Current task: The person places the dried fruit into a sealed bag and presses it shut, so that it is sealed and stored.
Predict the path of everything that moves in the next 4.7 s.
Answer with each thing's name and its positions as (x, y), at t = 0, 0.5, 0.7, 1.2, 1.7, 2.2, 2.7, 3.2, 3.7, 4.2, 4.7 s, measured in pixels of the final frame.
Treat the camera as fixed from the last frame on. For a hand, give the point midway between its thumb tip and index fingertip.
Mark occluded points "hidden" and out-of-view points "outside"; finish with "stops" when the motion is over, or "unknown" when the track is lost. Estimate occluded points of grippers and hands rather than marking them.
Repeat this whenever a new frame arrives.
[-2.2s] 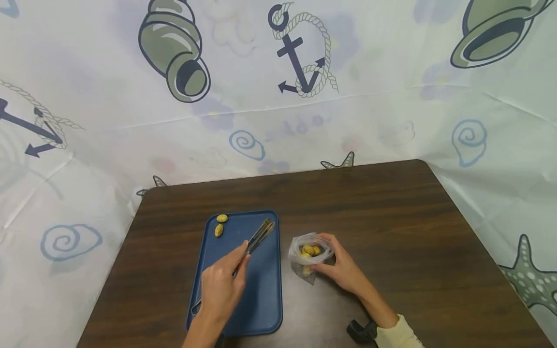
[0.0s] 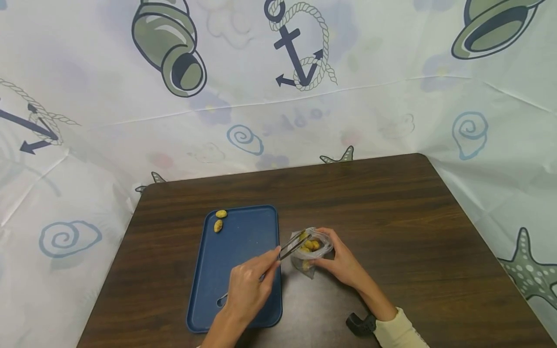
metal tongs: (265, 266) (264, 265) (258, 263) (246, 260) (234, 256) (222, 255) (209, 253) (201, 252) (199, 253) (198, 255) (197, 257)
left hand: (273, 255) (271, 254) (265, 251) (251, 246) (238, 242) (227, 239) (212, 237) (204, 236) (201, 236) stops

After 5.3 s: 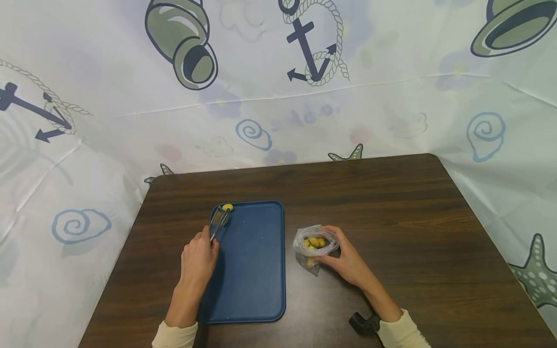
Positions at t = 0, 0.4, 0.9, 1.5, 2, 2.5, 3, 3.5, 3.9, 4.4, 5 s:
metal tongs: (205, 250) (205, 250) (205, 249) (213, 249) (220, 249) (226, 249) (229, 248) (229, 243) stops
yellow dried fruit: (219, 217) (221, 217) (223, 209) (233, 210) (244, 212) (250, 211) (261, 210) (261, 210) (261, 210) (261, 208) (258, 205)
left hand: (203, 231) (205, 232) (204, 232) (212, 233) (221, 234) (228, 235) (232, 232) (233, 226) (236, 225) (239, 226) (232, 227)

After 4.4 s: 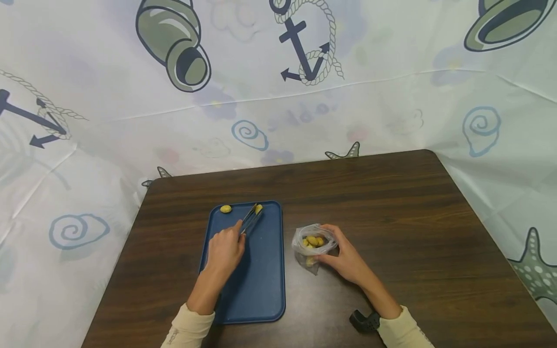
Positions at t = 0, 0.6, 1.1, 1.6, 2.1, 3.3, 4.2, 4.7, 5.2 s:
metal tongs: (231, 243) (227, 243) (227, 244) (233, 243) (242, 247) (263, 259) (272, 259) (257, 254) (244, 250)
yellow dried fruit: (259, 209) (254, 206) (256, 201) (264, 200) (276, 202) (304, 217) (328, 238) stops
left hand: (237, 227) (230, 228) (231, 227) (237, 228) (248, 231) (271, 245) (277, 248) (263, 241) (248, 237)

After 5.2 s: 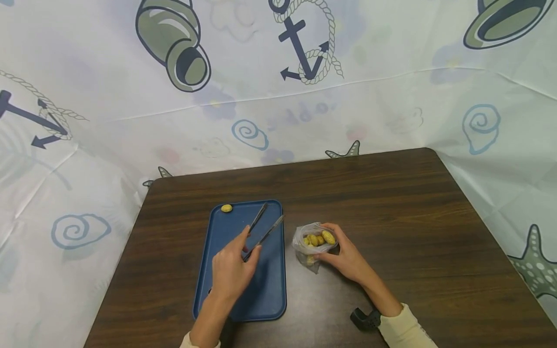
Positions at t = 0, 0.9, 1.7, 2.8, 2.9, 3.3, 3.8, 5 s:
metal tongs: (245, 249) (232, 244) (219, 240) (210, 240) (210, 241) (208, 242) (206, 244) (204, 246)
left hand: (249, 236) (235, 230) (223, 224) (212, 221) (211, 222) (209, 224) (207, 228) (204, 228)

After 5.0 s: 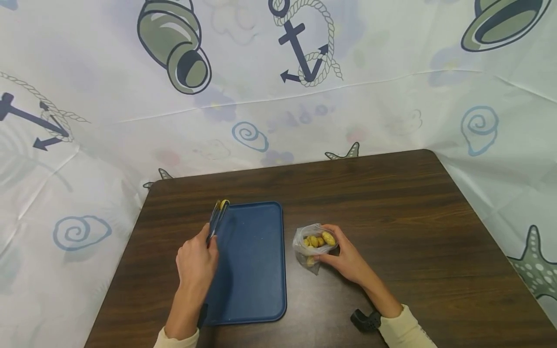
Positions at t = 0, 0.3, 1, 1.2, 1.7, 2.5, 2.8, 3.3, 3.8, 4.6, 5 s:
metal tongs: (205, 247) (209, 249) (220, 249) (226, 249) (237, 251) (250, 255) (256, 257) (269, 263) (277, 266) (257, 259) (244, 255)
yellow dried fruit: (224, 204) (230, 205) (245, 205) (252, 206) (265, 208) (281, 212) (289, 214) (306, 223) (313, 230) (312, 242) (312, 242)
left hand: (205, 229) (209, 232) (222, 234) (227, 235) (239, 236) (253, 241) (261, 242) (276, 248) (282, 254) (262, 244) (248, 240)

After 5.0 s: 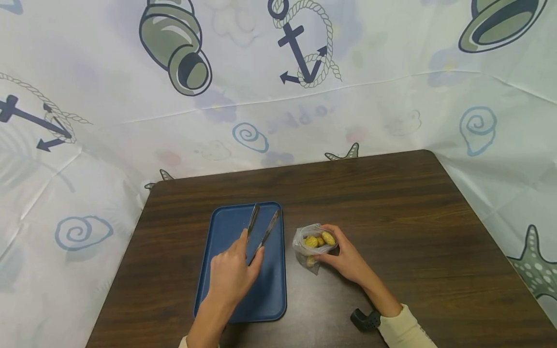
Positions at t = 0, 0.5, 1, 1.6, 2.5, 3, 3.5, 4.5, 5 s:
metal tongs: (245, 254) (227, 250) (212, 249) (196, 252) (180, 258) stops
yellow dried fruit: (328, 238) (328, 238) (328, 238) (328, 238) (328, 238) (328, 238) (328, 238) (311, 241) hidden
yellow dried fruit: (312, 242) (312, 242) (312, 242) (312, 242) (312, 242) (312, 242) (312, 242) (306, 258) hidden
left hand: (248, 239) (229, 235) (215, 231) (198, 233) (180, 240) (179, 246) (217, 228) (292, 240) (295, 251)
right hand: (310, 241) (310, 240) (309, 240) (310, 240) (310, 240) (311, 238) (320, 233) (314, 247) (313, 246)

